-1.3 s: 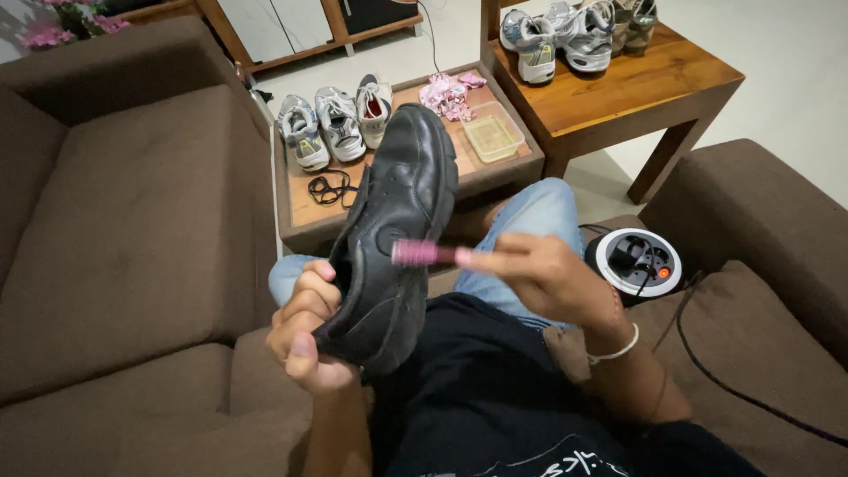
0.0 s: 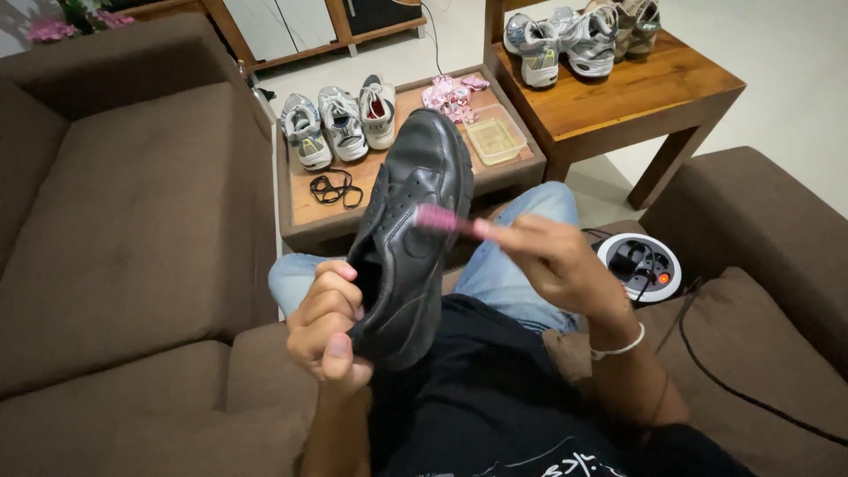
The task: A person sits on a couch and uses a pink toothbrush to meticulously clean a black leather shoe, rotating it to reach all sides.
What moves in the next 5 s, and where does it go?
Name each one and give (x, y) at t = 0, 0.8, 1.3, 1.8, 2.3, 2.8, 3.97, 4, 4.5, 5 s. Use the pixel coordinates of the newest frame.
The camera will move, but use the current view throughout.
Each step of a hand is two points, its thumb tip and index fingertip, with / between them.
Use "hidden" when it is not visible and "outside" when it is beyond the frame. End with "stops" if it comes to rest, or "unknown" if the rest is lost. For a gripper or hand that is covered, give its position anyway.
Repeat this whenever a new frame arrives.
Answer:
pink toothbrush: (470, 227) (459, 233) (459, 276) (480, 256) (488, 220) (463, 234) (476, 232) (471, 256) (487, 229) (494, 201)
left hand: (341, 331)/(348, 347) (342, 329)/(363, 338) (334, 328)/(356, 340) (329, 335)/(352, 345) (331, 338)/(354, 346) stops
right hand: (506, 253)/(480, 235) (496, 256)/(458, 246) (503, 266)/(468, 267) (515, 245)/(484, 242) (521, 237)/(490, 225) (502, 258)/(465, 252) (513, 245)/(481, 232) (510, 255)/(478, 247) (514, 233)/(482, 226) (514, 217)/(493, 216)

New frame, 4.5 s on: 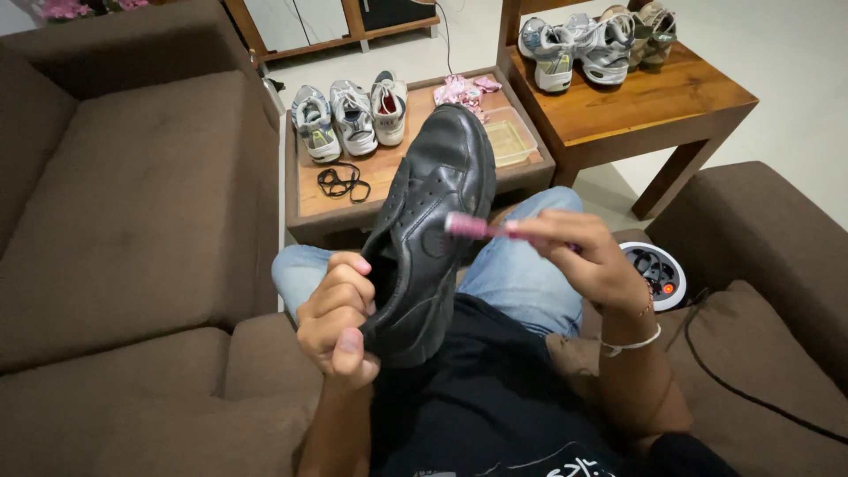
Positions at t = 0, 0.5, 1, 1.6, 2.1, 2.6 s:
pink toothbrush: (501, 231) (508, 203) (506, 208) (512, 181) (504, 203) (494, 227)
left hand: (352, 333)/(368, 342) (354, 333)/(368, 340) (354, 334)/(368, 341) (356, 332)/(367, 339) (373, 330)/(375, 337) (383, 325)/(373, 338)
right hand: (528, 236)/(496, 227) (528, 220)/(506, 218) (531, 228)/(511, 227) (530, 212)/(509, 213) (527, 221)/(504, 223) (522, 236)/(501, 238)

